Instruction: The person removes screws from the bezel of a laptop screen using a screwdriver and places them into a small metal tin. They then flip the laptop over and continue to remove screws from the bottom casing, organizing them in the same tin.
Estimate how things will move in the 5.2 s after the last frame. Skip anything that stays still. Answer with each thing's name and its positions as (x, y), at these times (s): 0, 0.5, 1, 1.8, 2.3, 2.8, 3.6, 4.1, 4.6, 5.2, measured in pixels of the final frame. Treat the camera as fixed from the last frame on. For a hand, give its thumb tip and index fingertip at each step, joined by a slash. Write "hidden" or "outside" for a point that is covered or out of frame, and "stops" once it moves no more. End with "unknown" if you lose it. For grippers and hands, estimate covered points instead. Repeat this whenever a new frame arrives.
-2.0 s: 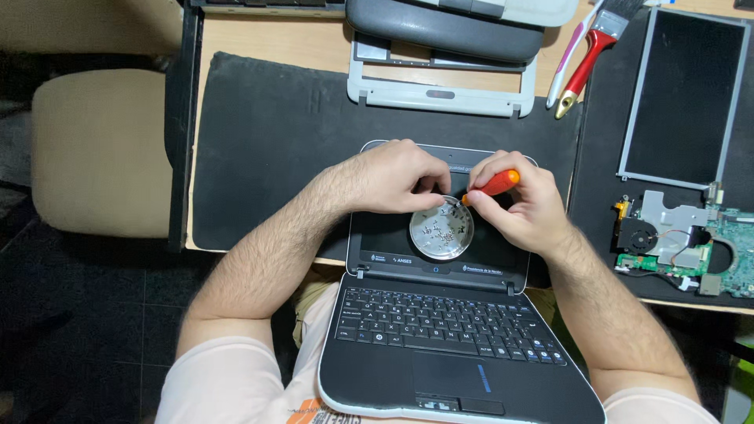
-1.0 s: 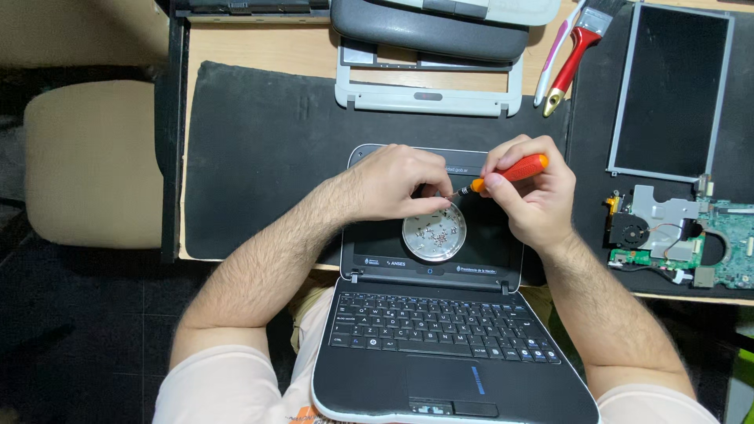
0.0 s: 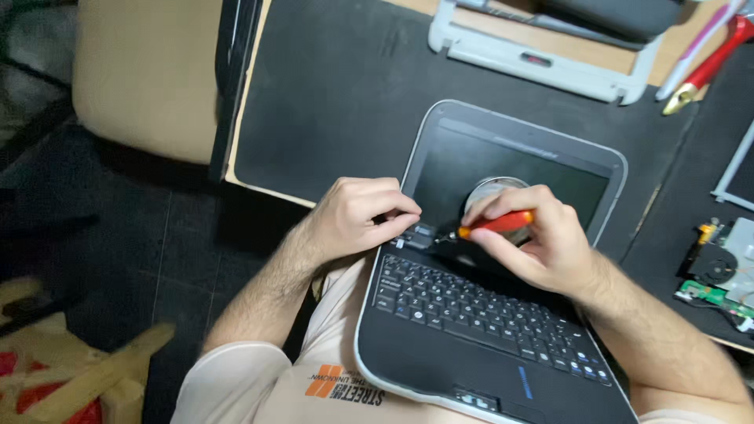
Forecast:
red and orange screwdriver: (492, 226) (441, 228) (442, 230) hidden hidden hidden hidden hidden hidden hidden
left hand: (415, 216)/(418, 217) (403, 230)/(400, 230) (404, 229)/(402, 230) (405, 230)/(396, 229) (405, 228)/(398, 226) (396, 224)/(397, 227) (402, 238)/(401, 231) (399, 238)/(399, 233) (402, 246)/(410, 242) (422, 249)/(406, 243)
right hand: (467, 231)/(487, 215) (425, 233)/(428, 221) (423, 235)/(425, 224) (420, 238)/(444, 240) (405, 250)/(446, 254) (434, 245)/(424, 245) (412, 250)/(416, 257) (413, 248)/(415, 258) (426, 248)/(424, 265) (419, 253)/(416, 249)

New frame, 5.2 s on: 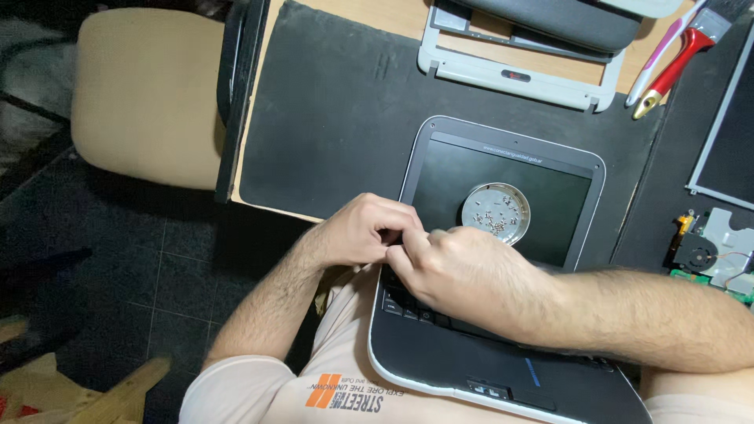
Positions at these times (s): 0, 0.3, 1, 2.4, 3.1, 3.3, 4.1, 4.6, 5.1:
red and orange screwdriver: hidden hidden hidden (563, 232) (578, 228) (579, 231) (581, 231) (574, 234) (602, 239)
left hand: (426, 255)/(410, 250) (406, 222)/(419, 225) (402, 223)/(417, 230) (497, 245)/(487, 216) (501, 230)/(499, 208) (507, 225)/(509, 214) (507, 222)/(502, 218) (505, 222)/(498, 219) (517, 231)/(512, 215)
right hand: (423, 258)/(421, 254) (435, 248)/(433, 262) (439, 246)/(428, 244) (535, 224)/(549, 226) (562, 222)/(568, 221) (566, 227)/(571, 224) (567, 229)/(574, 226) (556, 230)/(565, 228) (601, 236)/(599, 234)

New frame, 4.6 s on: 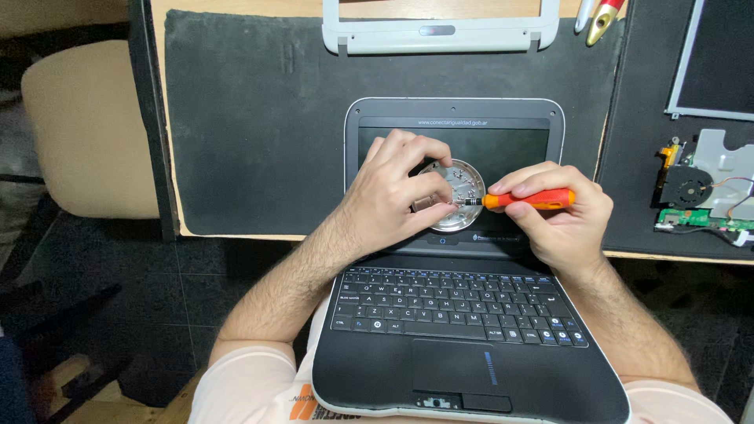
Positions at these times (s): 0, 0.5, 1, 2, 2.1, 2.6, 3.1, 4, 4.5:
red and orange screwdriver: (527, 200) (560, 200) (601, 241) (587, 250) (587, 249) (544, 254) (529, 253) hidden hidden
left hand: (452, 200)/(442, 201) (462, 211)/(452, 195) (495, 259)/(494, 265) (496, 259)/(506, 262) (495, 260)/(504, 262) (483, 247)/(489, 260) (472, 241)/(481, 260) stops
right hand: (505, 200)/(518, 195) (555, 199)/(558, 192) (574, 243)/(602, 230) (544, 248)/(572, 242) (545, 246)/(573, 242) (546, 277)/(557, 253) (563, 259)/(574, 278) (560, 271)/(552, 275) (565, 273)/(559, 281)

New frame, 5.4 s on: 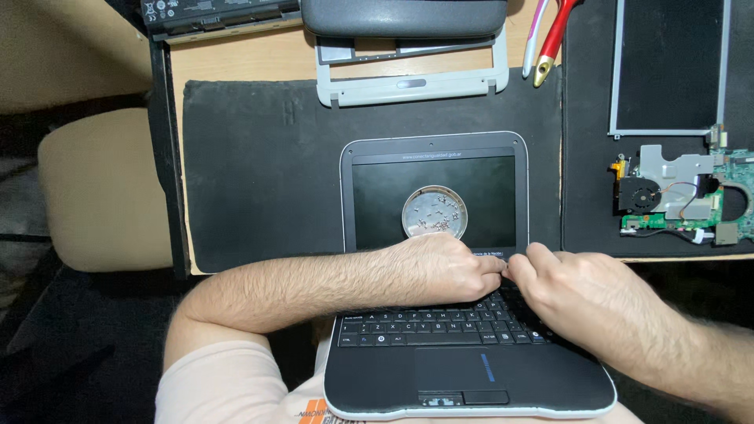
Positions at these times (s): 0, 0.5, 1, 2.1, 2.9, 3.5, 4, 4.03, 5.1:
red and orange screwdriver: hidden hidden hidden hidden (509, 268) (492, 205) (481, 208) (481, 208) (503, 209)
left hand: (467, 264)/(472, 276) (460, 265)/(466, 278) (464, 265)/(470, 276) (458, 269)/(478, 273) (448, 243)/(466, 247) (421, 206)/(412, 205) (422, 208)/(414, 207) (422, 208)/(414, 206) (440, 212)/(431, 210)
right hand: (535, 275)/(539, 286) (546, 279)/(541, 288) (538, 283)/(531, 286) (545, 281)/(540, 283) (535, 285)/(546, 282) (465, 204)/(474, 201) (455, 204)/(465, 204) (455, 204)/(465, 204) (481, 207)/(490, 204)

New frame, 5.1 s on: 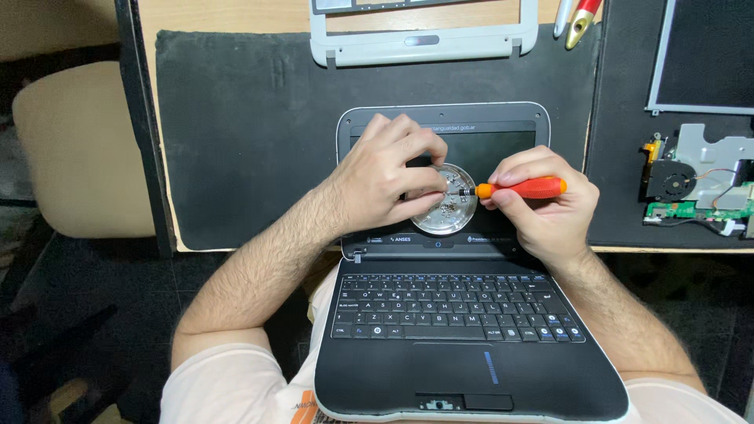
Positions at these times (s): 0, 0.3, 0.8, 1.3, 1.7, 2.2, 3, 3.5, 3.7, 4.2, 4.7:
red and orange screwdriver: (520, 190) (518, 189) (452, 112) (365, 58) (360, 71) (349, 86) (354, 78) (339, 89) (331, 97) (332, 106) (335, 106)
left hand: (447, 191)/(437, 188) (446, 192)/(439, 188) (329, 134)/(336, 135) (327, 139)/(340, 137) (330, 137)/(341, 139) (335, 139)/(343, 142) (326, 139)/(339, 141) (331, 140)/(339, 145) (329, 139)/(339, 139) (343, 139)/(323, 119) (343, 110)/(313, 100)
right hand: (495, 187)/(505, 183) (489, 186)/(503, 183) (423, 117)/(429, 116) (343, 79)/(357, 67) (345, 90)/(348, 75) (339, 112)/(331, 90) (344, 100)/(330, 58) (337, 103)/(304, 56) (333, 106)/(292, 65) (332, 112)/(317, 93) (327, 106)/(330, 96)

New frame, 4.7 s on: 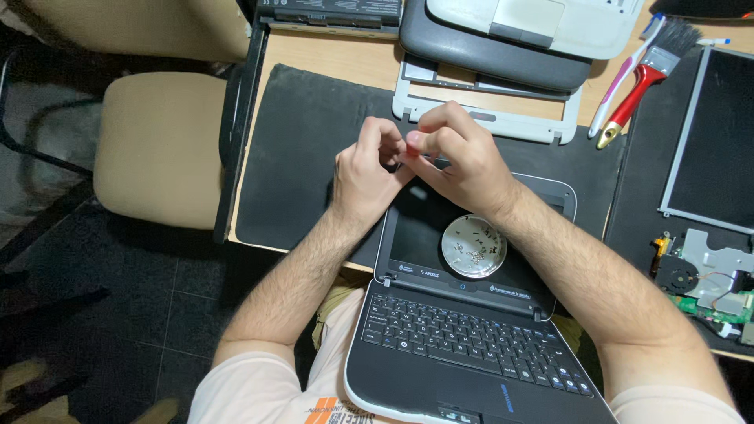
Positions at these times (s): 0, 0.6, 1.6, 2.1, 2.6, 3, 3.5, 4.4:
left hand: (412, 155)/(394, 142) (408, 157)/(399, 96) (408, 155)/(395, 98) (406, 156)/(395, 96) (416, 151)/(413, 158) (414, 149)/(408, 152) (411, 156)/(416, 152) (411, 154)/(410, 157)
right hand: (404, 149)/(413, 142) (398, 146)/(411, 132) (398, 145)/(398, 125) (398, 144)/(400, 128) (401, 151)/(409, 136) (399, 141)/(406, 137) (405, 140)/(416, 138) (405, 141)/(417, 146)

